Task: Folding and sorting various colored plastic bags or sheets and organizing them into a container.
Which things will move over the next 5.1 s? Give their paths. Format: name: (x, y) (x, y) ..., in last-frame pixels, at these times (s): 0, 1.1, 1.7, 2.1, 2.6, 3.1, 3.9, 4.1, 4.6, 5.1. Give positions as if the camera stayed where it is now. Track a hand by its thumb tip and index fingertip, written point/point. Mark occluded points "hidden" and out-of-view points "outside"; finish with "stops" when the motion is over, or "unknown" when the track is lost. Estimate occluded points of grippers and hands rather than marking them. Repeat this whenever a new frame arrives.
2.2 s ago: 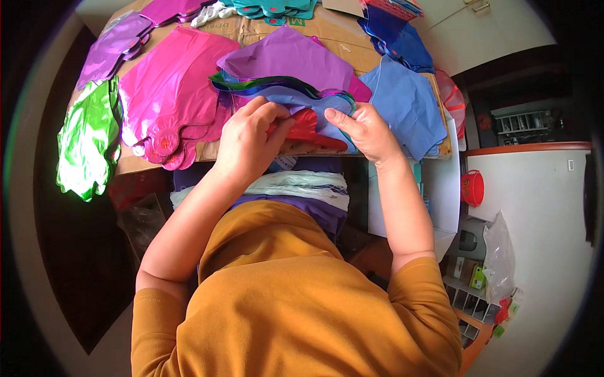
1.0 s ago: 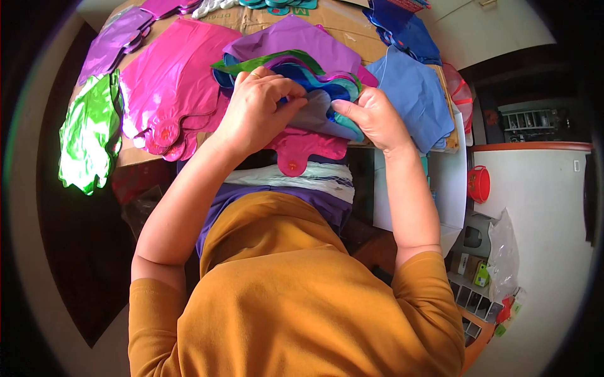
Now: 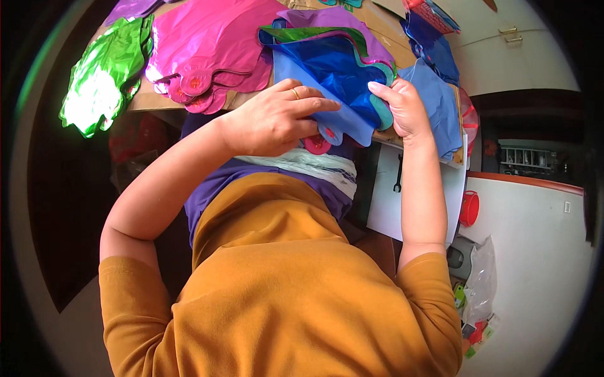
green-topped stack of foil balloons: (326, 77) (344, 115) (350, 92) (342, 112) (345, 111) (339, 103) (340, 104) (341, 103) (350, 91) (341, 99)
purple-topped stack of foil balloons: (332, 21) (345, 29) (346, 27) (350, 29) (354, 27) (350, 28) stops
left hand: (301, 137)/(305, 130) (347, 91)/(354, 72) (333, 109)/(333, 99) (347, 86)/(350, 64) (349, 89)/(359, 56) (338, 70)/(339, 59) (353, 72)/(350, 56) (348, 71)/(342, 63) (335, 96)/(339, 89) (340, 78)/(333, 64)
right hand: (370, 83)/(381, 97) (364, 91)/(357, 77) (372, 81)/(364, 94) (366, 88)/(356, 82) (397, 64)/(365, 73) (364, 82)/(363, 95) (364, 84)/(356, 78) (363, 85)/(355, 82) (368, 86)/(366, 95) (365, 82)/(369, 95)

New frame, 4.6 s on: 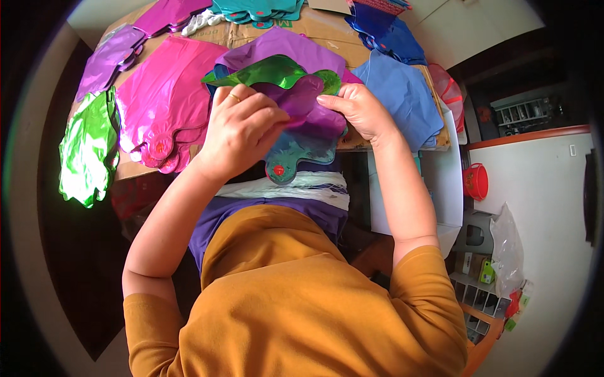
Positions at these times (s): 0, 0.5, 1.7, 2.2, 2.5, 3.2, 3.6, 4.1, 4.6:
green-topped stack of foil balloons: (300, 113) (295, 122) (293, 134) (296, 129) (294, 131) (289, 136) (260, 95) (282, 93) (285, 90)
purple-topped stack of foil balloons: (285, 45) (283, 47) (291, 57) (286, 57) (284, 57) (279, 61) (285, 57) (457, 41) (445, 66)
left hand: (282, 124)/(283, 117) (287, 104)/(277, 92) (283, 97)/(287, 91) (274, 100)/(279, 97) (272, 108)/(277, 101) (278, 127)/(281, 115) (277, 136)/(280, 121) stops
right hand: (320, 100)/(322, 110) (316, 97)/(324, 109) (309, 111)/(302, 102) (312, 99)/(307, 99) (307, 105)/(302, 103) (305, 113)/(302, 101) (316, 96)/(318, 91) (495, 40)/(493, 40) (474, 93)/(477, 90)

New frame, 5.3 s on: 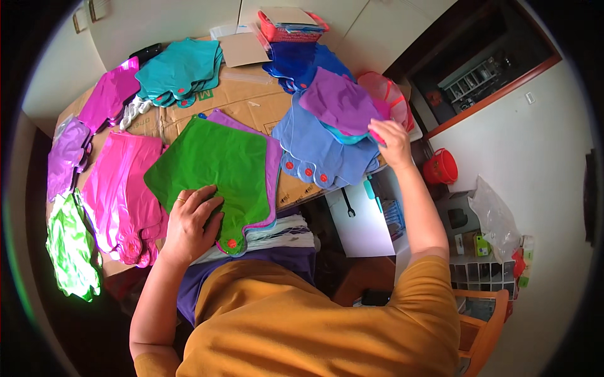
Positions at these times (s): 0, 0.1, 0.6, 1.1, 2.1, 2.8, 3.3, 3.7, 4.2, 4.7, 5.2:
green-topped stack of foil balloons: (215, 170) (215, 169) (215, 171) (211, 178) (218, 203) (229, 213) (234, 201) (243, 199) (240, 197) (236, 191) (239, 189)
purple-topped stack of foil balloons: (342, 104) (347, 109) (347, 115) (340, 117) stops
left hand: (217, 215)/(220, 199) (216, 215)/(219, 198) (216, 214)/(217, 197) (215, 209)/(216, 195) (230, 246)/(241, 239) (247, 275)/(262, 261) (266, 263)/(271, 256) (260, 255)/(263, 255) (255, 248)/(259, 252) (252, 243)/(258, 240) (255, 238)/(261, 240)
right hand: (380, 139)/(372, 125) (378, 146)/(370, 133) (373, 162)/(365, 136) (295, 240)/(273, 205) (267, 233)/(271, 211) (276, 187)/(259, 176) (203, 139)/(229, 126) (232, 125)/(238, 128) (224, 134)/(226, 133) (219, 124)/(230, 126) (226, 121)/(235, 127)

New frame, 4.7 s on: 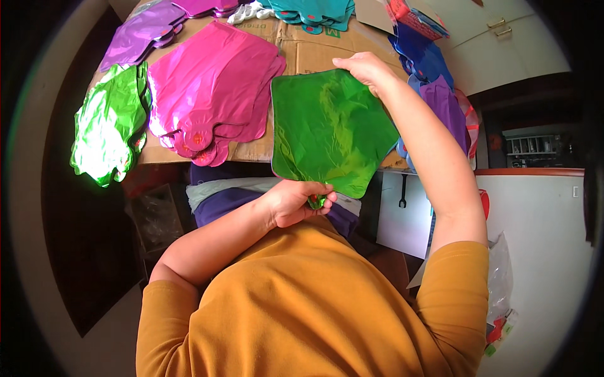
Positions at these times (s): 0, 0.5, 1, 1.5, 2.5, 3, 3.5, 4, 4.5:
green-topped stack of foil balloons: (330, 132) (333, 132) (328, 130) (316, 121) (332, 104) (327, 99) stops
left hand: (330, 187)/(334, 188) (333, 185)/(337, 189) (326, 182)/(334, 183) (326, 169)/(329, 173) (312, 136)/(308, 128) (307, 143)/(309, 119) (308, 147)/(307, 121) (315, 138)/(310, 125) (310, 137)/(307, 126)
right hand: (336, 65)/(342, 72) (343, 66)/(347, 75) (330, 63)/(336, 70) (352, 139)/(338, 98) (359, 150)/(359, 142) (338, 135)/(337, 134) (349, 150)/(362, 139) (341, 159)/(354, 160) (349, 154)/(366, 158)

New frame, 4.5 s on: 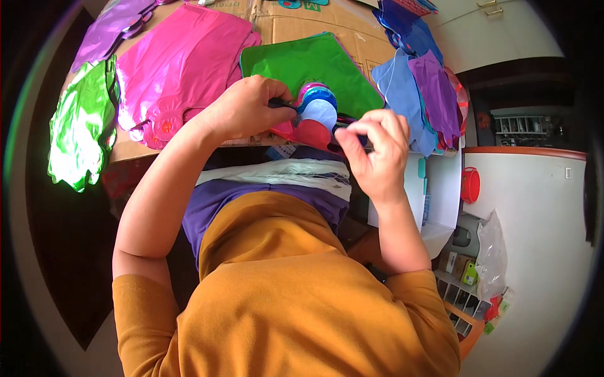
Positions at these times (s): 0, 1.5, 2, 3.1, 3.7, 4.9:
green-topped stack of foil balloons: (307, 75) (308, 77) (304, 79) (303, 79) (303, 78) (303, 100)
left hand: (291, 116)/(287, 104) (292, 111)/(286, 105) (293, 112)/(286, 105) (295, 110)/(286, 106) (293, 111)/(286, 106) (314, 157)/(315, 159)
right hand: (335, 132)/(355, 136) (333, 145)/(351, 138) (328, 120)/(348, 119) (329, 117)/(340, 119) (326, 120)/(337, 118) (345, 134)/(346, 115)

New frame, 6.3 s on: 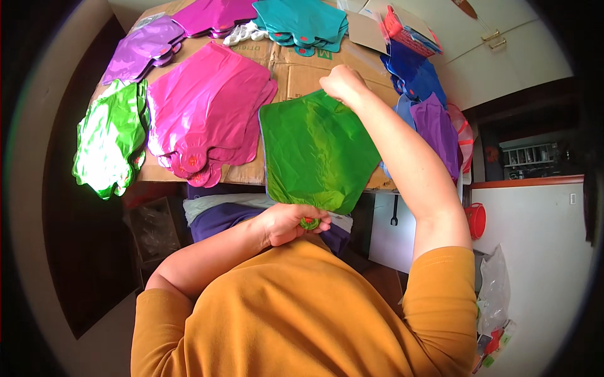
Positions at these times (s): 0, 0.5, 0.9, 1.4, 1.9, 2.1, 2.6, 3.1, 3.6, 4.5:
green-topped stack of foil balloons: (319, 151) (323, 149) (322, 144) (320, 146) (322, 139) (323, 140) (334, 152) (321, 147) (331, 151) (333, 149)
left hand: (324, 211)/(327, 213) (322, 200)/(325, 204) (325, 194)/(326, 201) (328, 194)/(333, 198) (326, 191)/(328, 198) (327, 191)/(329, 196) (334, 197)/(335, 201) (324, 191)/(324, 197) (323, 190)/(322, 197) (323, 192)/(320, 199)
right hand: (327, 84)/(332, 92) (330, 96)/(328, 90) (325, 89)/(324, 87) (313, 73)/(328, 82) (335, 83)/(328, 79) (334, 81)/(329, 74) (295, 119)/(285, 126) (296, 107)/(294, 104) (333, 131)/(325, 126) (335, 127)/(332, 123)

